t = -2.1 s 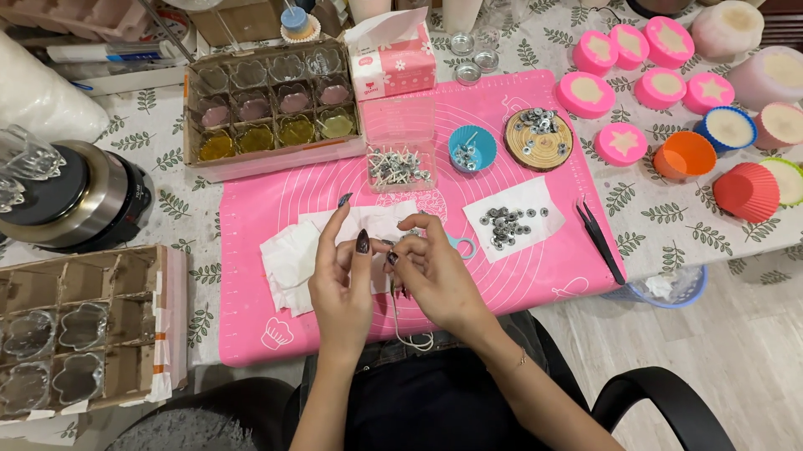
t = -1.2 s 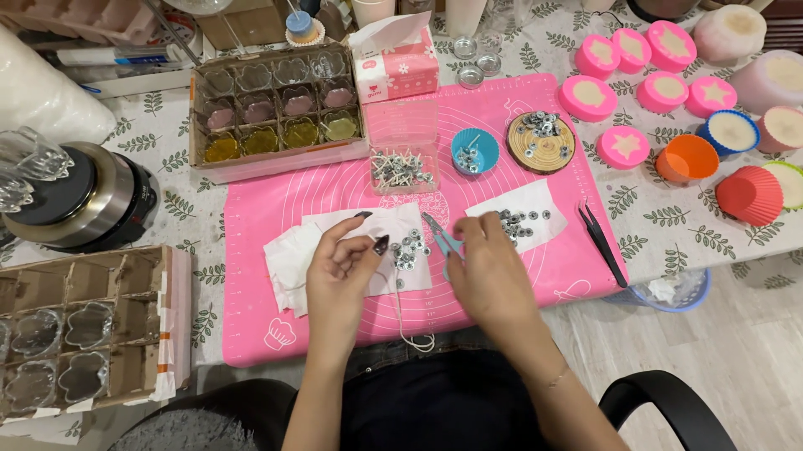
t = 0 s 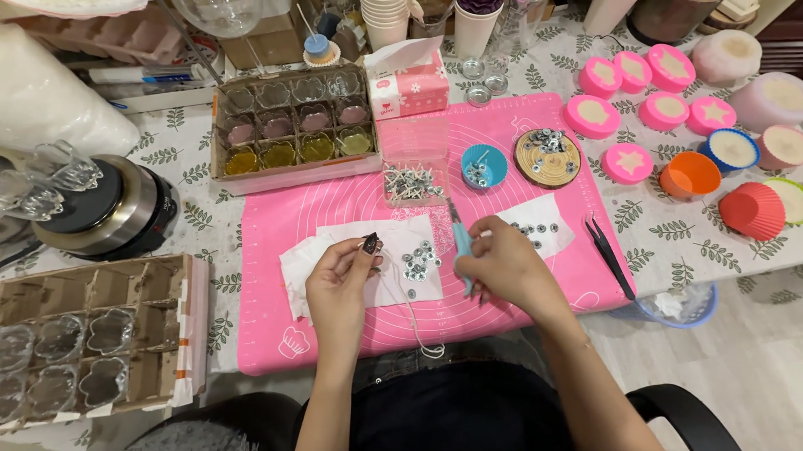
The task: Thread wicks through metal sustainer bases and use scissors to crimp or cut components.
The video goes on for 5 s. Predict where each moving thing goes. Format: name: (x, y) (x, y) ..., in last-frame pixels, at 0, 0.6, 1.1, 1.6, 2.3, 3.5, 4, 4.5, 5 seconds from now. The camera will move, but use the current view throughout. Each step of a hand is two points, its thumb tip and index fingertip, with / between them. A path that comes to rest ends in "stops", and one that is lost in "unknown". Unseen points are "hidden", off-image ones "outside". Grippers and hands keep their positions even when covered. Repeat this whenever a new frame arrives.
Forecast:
light blue scissors: (462, 243) (402, 271) (401, 272) (417, 293) (464, 238) stops
long white wick string: (413, 316) (386, 282) (387, 286) (398, 303) (412, 328) (439, 335) (403, 327) (405, 322) (402, 318)
metal wick sustainer base: (378, 247) (379, 243) (379, 245) (376, 212) hidden hidden hidden hidden hidden
left hand: (368, 250)/(369, 244) (368, 247)/(368, 241) (372, 250)/(369, 246) (369, 217)/(366, 210) (407, 272)/(396, 249) (391, 246)/(393, 233) (400, 245)/(403, 235) (398, 250)/(406, 238) (383, 252)/(396, 241)
right hand: (461, 264)/(468, 243) (418, 275)/(383, 295) (414, 277)/(381, 292) (430, 302)/(389, 297) (467, 267)/(468, 246) (443, 265)/(436, 262) (423, 251)/(416, 250) (422, 248)/(411, 243) (423, 262)/(421, 250)

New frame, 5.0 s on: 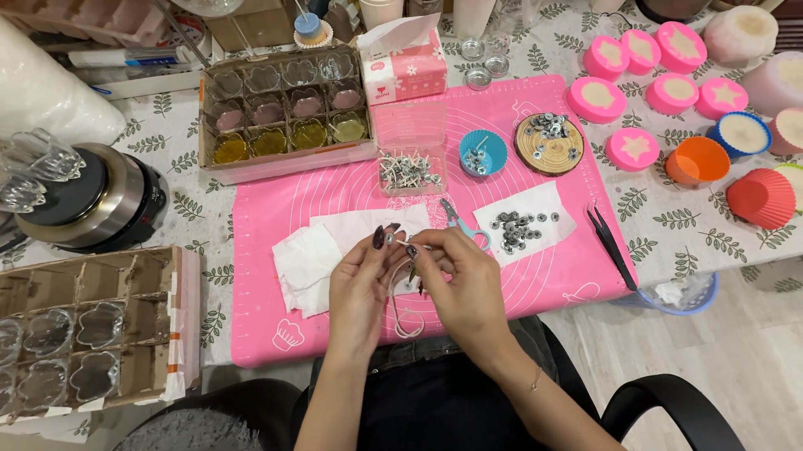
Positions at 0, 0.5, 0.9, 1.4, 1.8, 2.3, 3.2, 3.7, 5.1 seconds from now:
light blue scissors: (459, 225) (459, 225) (459, 225) (459, 225) (459, 225) (459, 225) (453, 233) (422, 278) (447, 282)
long white wick string: (397, 313) (405, 317) (400, 324) (398, 329) (427, 324) (440, 319) (434, 312) (398, 263) hidden
metal wick sustainer base: (399, 237) (403, 239) (406, 238) (410, 242) (410, 244) (407, 252) (390, 251) (392, 248) (418, 238)
left hand: (377, 245)/(390, 233) (389, 249)/(403, 238) (392, 246)/(401, 232) (402, 251)/(410, 241) (401, 252)/(408, 242) (392, 253)/(383, 227) (377, 249)/(373, 233) (379, 248)/(370, 232) (410, 246)/(419, 214)
right hand: (418, 256)/(416, 244) (413, 256)/(411, 247) (414, 256)/(412, 251) (418, 254)/(415, 247) (420, 253)/(414, 251) (419, 254)/(413, 248) (452, 256)/(461, 225) (435, 281)/(409, 293) (459, 289)/(413, 271)

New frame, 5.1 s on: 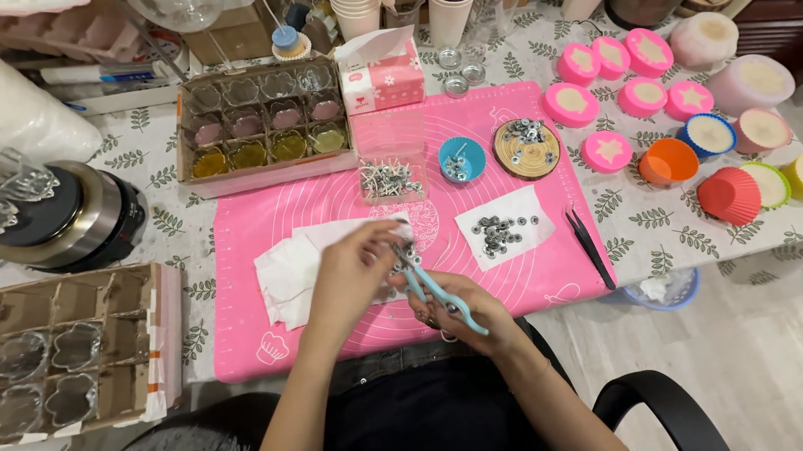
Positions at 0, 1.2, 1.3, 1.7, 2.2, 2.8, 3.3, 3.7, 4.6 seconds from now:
light blue scissors: (429, 288) (435, 234) stops
long white wick string: hidden (416, 322) (421, 324) (426, 323) (438, 325) (417, 331) (397, 337) (404, 330) (404, 316)
metal wick sustainer base: hidden hidden hidden hidden (412, 248) (389, 253) (384, 253) (394, 254) (402, 252)
left hand: (391, 254)/(399, 223) (394, 282)/(393, 268) (406, 287)/(407, 275) (395, 247)/(393, 232) (403, 247)/(399, 240) (373, 252)/(384, 244) (375, 257)/(387, 245) (391, 268)/(386, 248) (396, 271)/(395, 248)
right hand: (440, 294)/(395, 279) (448, 263)/(437, 241) (442, 261)/(434, 238) (461, 264)/(444, 252) (452, 272)/(435, 260) (418, 264)/(411, 259) (404, 269)/(401, 266) (404, 263)/(401, 264) (411, 258)/(405, 257)

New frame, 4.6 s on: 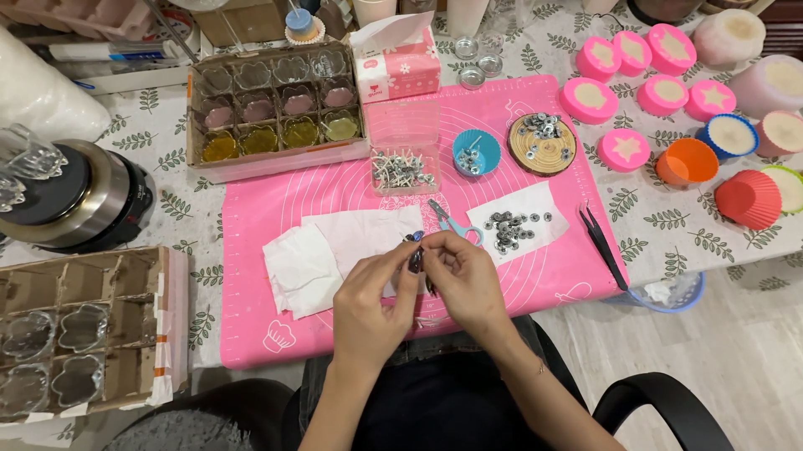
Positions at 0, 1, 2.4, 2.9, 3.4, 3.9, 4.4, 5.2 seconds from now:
light blue scissors: (448, 224) (447, 231) (414, 302) (435, 295) (465, 245) (442, 225) (444, 231) (444, 231)
long white wick string: (424, 316) (444, 286) (417, 246) (427, 257) (438, 268) (438, 268) (431, 259) (435, 266)
metal wick sustainer base: (417, 247) (390, 258) (394, 263) (381, 212) hidden hidden hidden hidden
left hand: (412, 266)/(411, 243) (379, 262)/(379, 252) (380, 266)/(363, 254) (377, 224)/(371, 213) (383, 254)/(372, 240) (383, 279)/(381, 267) (401, 293)/(391, 266) (412, 300)/(415, 277)
right hand: (424, 253)/(418, 252) (458, 254)/(465, 226) (422, 308)/(399, 304) (443, 314)/(409, 287) (476, 279)/(470, 227) (450, 253)/(448, 231) (449, 260)/(441, 243) (446, 266)/(441, 256)

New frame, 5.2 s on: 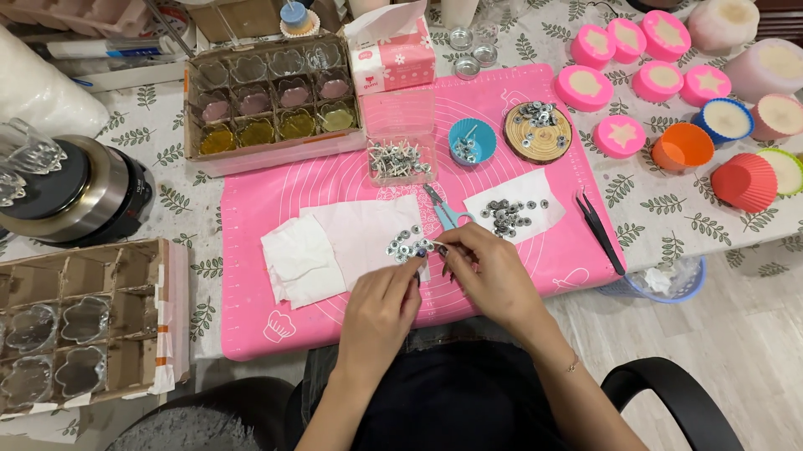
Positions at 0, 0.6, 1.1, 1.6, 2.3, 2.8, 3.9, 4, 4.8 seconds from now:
light blue scissors: (444, 213) (444, 213) (444, 213) (444, 213) (441, 213) (442, 215) (415, 287) (414, 289) (440, 288)
long white wick string: (437, 246) (412, 251) (409, 251) (428, 252) (435, 259) (417, 247) (425, 249) (428, 252) (455, 234)
metal wick sustainer base: (422, 252) (406, 251) (402, 250) (406, 249) (397, 251) (379, 247) (400, 243) (400, 244) (389, 160)
left hand: (414, 283)/(417, 259) (377, 254)/(383, 228) (389, 253)/(384, 225) (392, 252)/(382, 221) (386, 257)/(381, 233) (367, 253)/(351, 234) (384, 251)/(359, 237) (385, 251)/(360, 238) (380, 173)/(378, 150)
right hand: (447, 250)/(443, 240) (422, 264)/(418, 251) (415, 260)/(417, 252) (421, 259)/(421, 245) (443, 239)/(444, 230) (453, 236)/(461, 223) (420, 302)/(389, 293) (423, 299)/(390, 289) (458, 310)/(411, 272)

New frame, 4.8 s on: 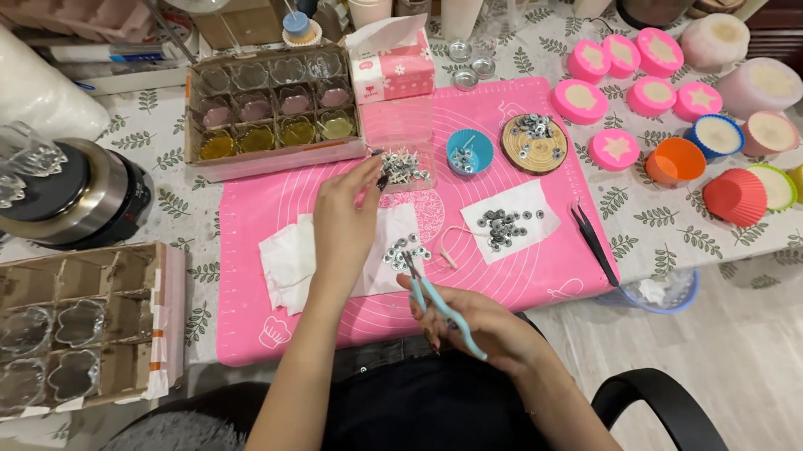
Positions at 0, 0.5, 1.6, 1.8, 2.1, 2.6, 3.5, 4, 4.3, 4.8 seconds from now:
light blue scissors: (430, 296) (468, 269) (452, 234) stops
long white wick string: (448, 241) (448, 241) (395, 304) (421, 311) (441, 316) (434, 314) (415, 260) (429, 272) (430, 270) (432, 263)
metal wick sustainer base: hidden hidden hidden hidden hidden (390, 251) (400, 245) (401, 255) (407, 250) (406, 250)
left hand: (373, 182)/(371, 159) (372, 200)/(364, 180) (395, 264)/(389, 228) (400, 270)/(403, 256) (374, 265)/(371, 244) (382, 259)/(373, 232) (386, 256)/(383, 236) (392, 257)/(385, 234) (399, 253)/(390, 234) (392, 253)/(385, 234)
right hand: (447, 318)/(403, 280) (476, 299)/(464, 257) (460, 259)/(464, 246) (443, 262)/(434, 240) (435, 279)/(422, 274) (439, 276)/(429, 270) (413, 263)/(414, 253) (406, 267)/(408, 261) (419, 255)/(419, 250) (417, 257)/(413, 251)

